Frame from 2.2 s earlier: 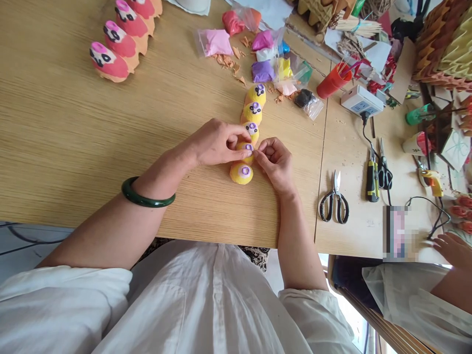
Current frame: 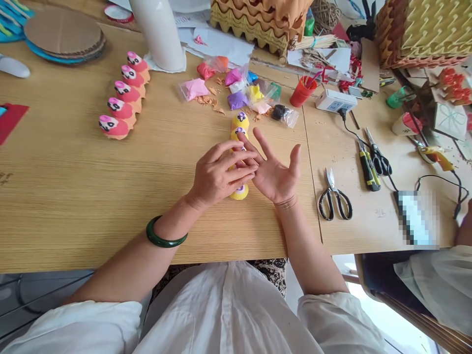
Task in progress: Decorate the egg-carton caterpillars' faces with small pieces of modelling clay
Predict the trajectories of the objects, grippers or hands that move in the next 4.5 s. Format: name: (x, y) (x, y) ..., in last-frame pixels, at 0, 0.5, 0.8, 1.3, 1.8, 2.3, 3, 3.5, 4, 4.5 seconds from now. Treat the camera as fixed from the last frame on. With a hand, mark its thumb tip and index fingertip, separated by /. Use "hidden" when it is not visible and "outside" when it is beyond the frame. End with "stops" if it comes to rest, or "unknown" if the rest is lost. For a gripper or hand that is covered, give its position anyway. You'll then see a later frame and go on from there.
left hand: (252, 170)/(255, 167) (251, 171)/(253, 173) (243, 158)/(243, 160) (242, 159)/(244, 163) (246, 163)/(250, 150) (252, 170)/(250, 147) (247, 162)/(248, 161) (247, 161)/(245, 161) (247, 162)/(245, 160) (241, 153)/(241, 152)
right hand: (298, 140)/(250, 132) (290, 143)/(246, 137) (259, 158)/(248, 146) (248, 164)/(246, 165) (260, 151)/(255, 169) (256, 153)/(251, 171) (252, 155)/(248, 174) (251, 155)/(248, 172) (251, 156)/(247, 170) (259, 150)/(255, 157)

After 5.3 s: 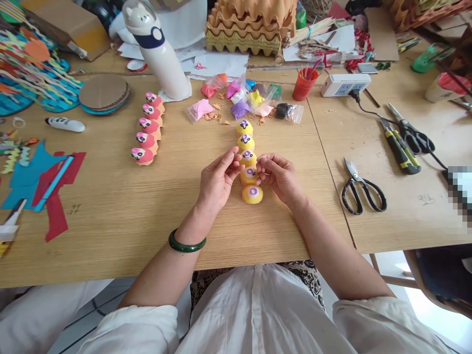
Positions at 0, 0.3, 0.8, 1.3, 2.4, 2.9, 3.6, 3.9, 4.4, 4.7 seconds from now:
left hand: (236, 151)/(235, 150) (240, 151)/(239, 162) (245, 154)/(244, 159) (249, 157)/(250, 164) (255, 164)/(258, 160) (257, 165)/(257, 162) (253, 163)/(254, 166) (251, 162)/(254, 156) (252, 163)/(255, 160) (253, 162)/(255, 164)
right hand: (259, 157)/(260, 164) (259, 157)/(259, 163) (257, 159)/(256, 160) (255, 165)/(254, 164) (257, 164)/(257, 173) stops

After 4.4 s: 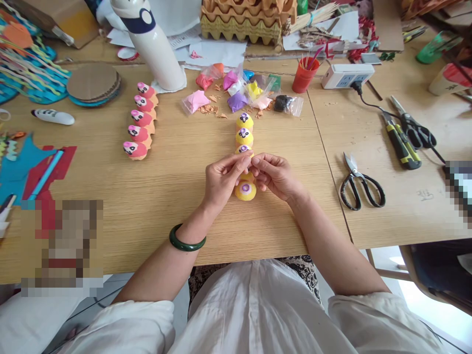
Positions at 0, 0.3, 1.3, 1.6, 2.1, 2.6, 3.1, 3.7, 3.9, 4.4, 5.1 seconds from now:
left hand: (249, 157)/(252, 155) (250, 157)/(252, 159) (248, 154)/(251, 156) (250, 155)/(250, 161) (246, 153)/(249, 157) (251, 157)/(253, 157) (249, 158)/(253, 156) (247, 154)/(249, 157) (250, 157)/(251, 161) (250, 157)/(249, 169) (252, 157)/(247, 173)

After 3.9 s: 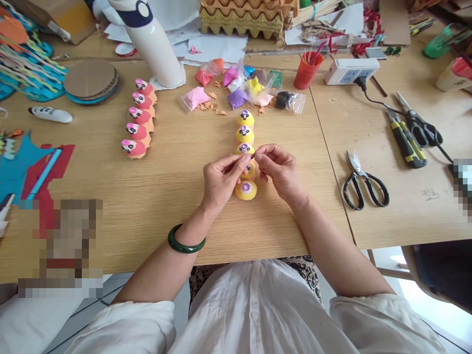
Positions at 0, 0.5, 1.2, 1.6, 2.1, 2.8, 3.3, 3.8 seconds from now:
left hand: (250, 155)/(252, 159) (251, 155)/(250, 167) (253, 155)/(247, 171) (245, 148)/(241, 164) (250, 156)/(253, 158) (246, 153)/(250, 151) (249, 155)/(251, 155) (249, 155)/(250, 159)

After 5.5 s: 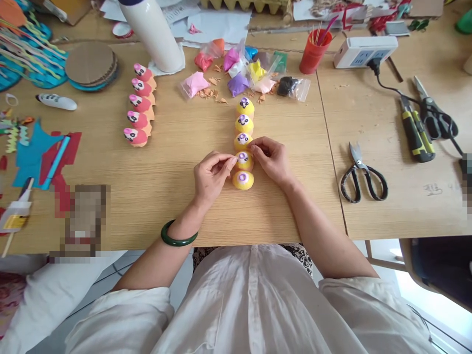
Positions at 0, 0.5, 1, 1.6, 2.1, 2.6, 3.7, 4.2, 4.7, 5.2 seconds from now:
left hand: (239, 158)/(236, 162) (237, 157)/(234, 160) (237, 150)/(235, 159) (233, 152)/(235, 143) (240, 158)/(241, 147) (239, 155)/(240, 151) (240, 157)/(236, 160) (242, 158)/(237, 161) (241, 160)/(237, 151) (242, 168)/(244, 151)
right hand: (248, 145)/(248, 150) (247, 145)/(248, 151) (237, 154)/(242, 157) (239, 150)/(245, 156) (238, 154)/(244, 158) (238, 153)/(243, 157) (250, 145)/(250, 153) stops

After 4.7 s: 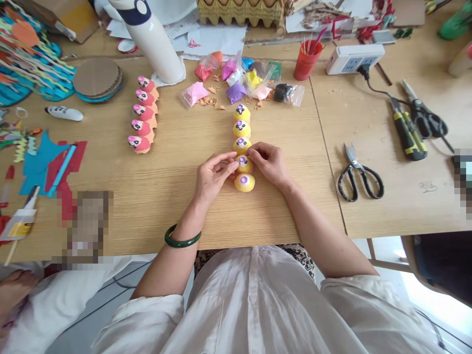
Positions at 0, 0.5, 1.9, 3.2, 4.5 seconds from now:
yellow egg-carton caterpillar: (242, 147) (238, 147) (226, 151) stops
left hand: (241, 162)/(237, 155) (241, 170)/(244, 154) (234, 164)/(237, 149) (235, 165)/(237, 152) (234, 178)/(243, 152)
right hand: (247, 150)/(248, 157) (247, 150)/(249, 156) (238, 159)/(237, 158) (236, 161)/(237, 160) (244, 152)/(244, 151)

